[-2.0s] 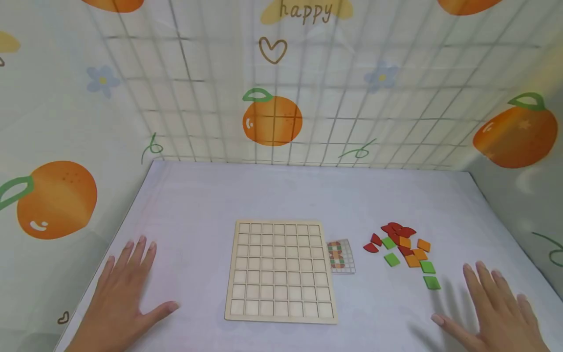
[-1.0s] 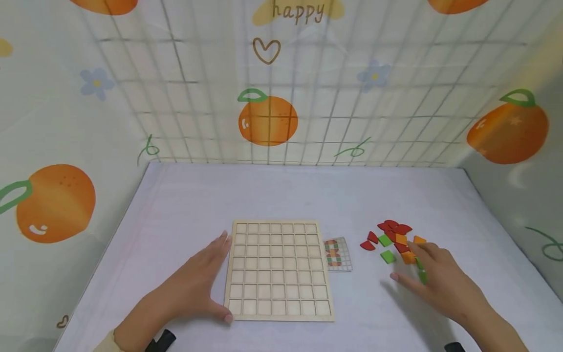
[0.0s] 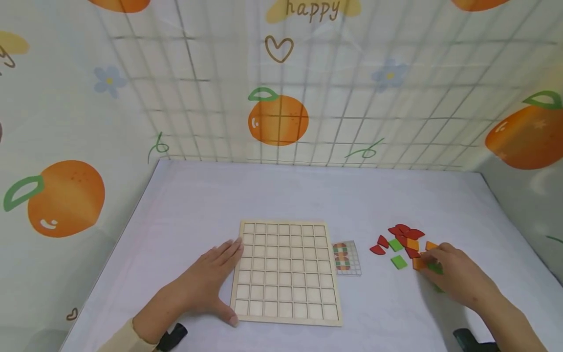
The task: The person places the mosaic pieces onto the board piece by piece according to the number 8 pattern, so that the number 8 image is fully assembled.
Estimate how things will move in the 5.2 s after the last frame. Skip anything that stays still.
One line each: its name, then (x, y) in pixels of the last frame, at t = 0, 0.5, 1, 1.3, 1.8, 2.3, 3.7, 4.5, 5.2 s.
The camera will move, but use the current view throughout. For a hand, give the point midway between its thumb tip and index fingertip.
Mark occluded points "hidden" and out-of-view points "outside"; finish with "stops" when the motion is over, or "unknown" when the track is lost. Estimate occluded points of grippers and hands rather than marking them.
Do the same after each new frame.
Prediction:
orange square tile: (419, 264) (415, 261) (362, 234) (320, 225) (284, 224) (284, 228) stops
right hand: (432, 264) (431, 258) (381, 232) (341, 221) (304, 219) (304, 222) (412, 252) (420, 254) (428, 253)

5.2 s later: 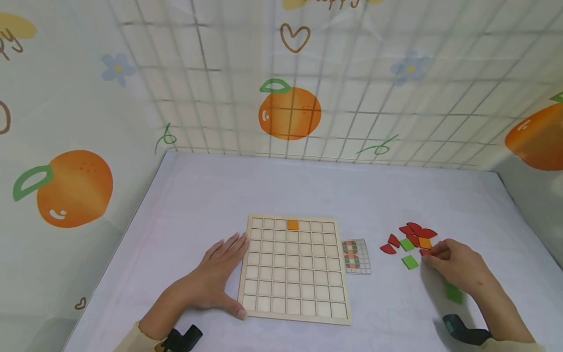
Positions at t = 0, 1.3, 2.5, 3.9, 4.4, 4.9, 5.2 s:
red quarter-circle tile: (426, 252) (303, 222) stops
green square tile: (451, 277) (451, 277) (451, 277) (452, 280) (449, 279) (411, 258) (387, 245)
right hand: (440, 253) (324, 219) (327, 224) (456, 279) (461, 278) unknown

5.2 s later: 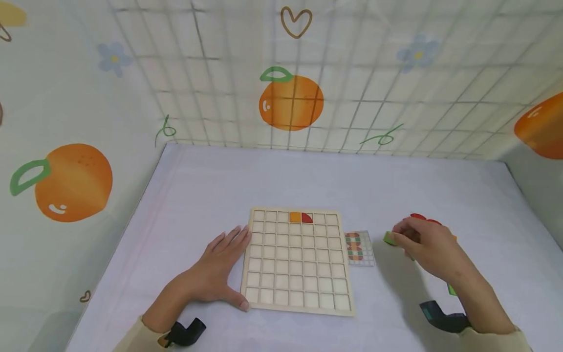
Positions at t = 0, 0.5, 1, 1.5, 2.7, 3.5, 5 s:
green square tile: (390, 238) (315, 230) (308, 229) stops
right hand: (403, 235) (333, 225) (326, 223) (333, 230) (465, 260) (461, 253) (433, 237)

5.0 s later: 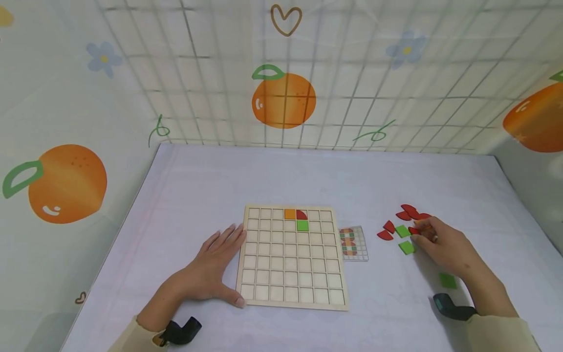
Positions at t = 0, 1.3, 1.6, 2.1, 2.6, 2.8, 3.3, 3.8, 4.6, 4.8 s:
red quarter-circle tile: (414, 231) (335, 232) (306, 236) (302, 236) stops
orange square tile: (432, 240) (432, 240) (432, 240) (432, 240) (432, 240) (432, 240) (433, 240) (433, 240) (423, 242) (381, 232)
right hand: (425, 231) (348, 224) (324, 228) (321, 233) (352, 234) (391, 234) (433, 238) (444, 238) (435, 238) (400, 228)

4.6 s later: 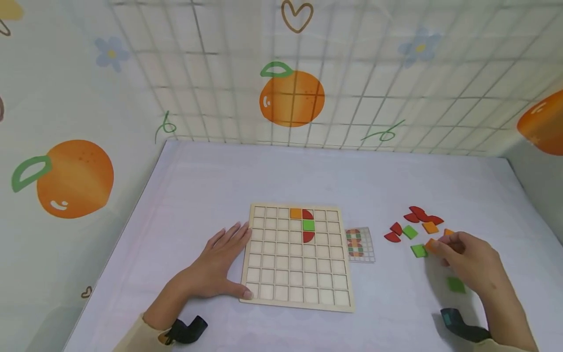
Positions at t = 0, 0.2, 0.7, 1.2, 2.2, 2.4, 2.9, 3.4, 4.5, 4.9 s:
orange square tile: (432, 245) (390, 234) (297, 230) (295, 236) stops
red quarter-circle tile: (396, 229) (396, 229) (396, 229) (396, 229) (396, 229) (395, 227) (393, 228) (340, 212) (283, 213) (284, 213)
right hand: (444, 241) (408, 230) (315, 226) (313, 232) (408, 227) (406, 227) (406, 226) (356, 209) (299, 210) (312, 207)

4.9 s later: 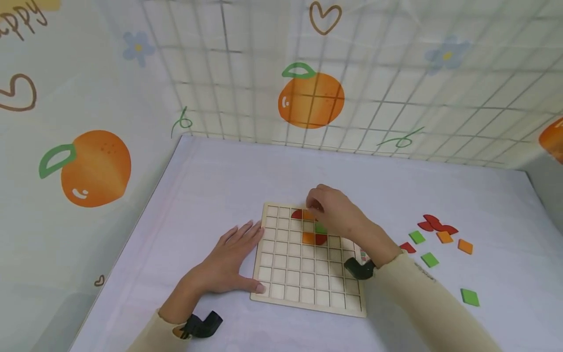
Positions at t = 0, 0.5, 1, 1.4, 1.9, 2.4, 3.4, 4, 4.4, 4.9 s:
green square tile: (417, 237) (417, 236) (416, 236) (416, 235) (416, 237) (401, 229) (314, 219) (296, 225) stops
right hand: (326, 209) (407, 220) (430, 236) (431, 237) (430, 237) (419, 226) (331, 217) (314, 219) (314, 220) (342, 223)

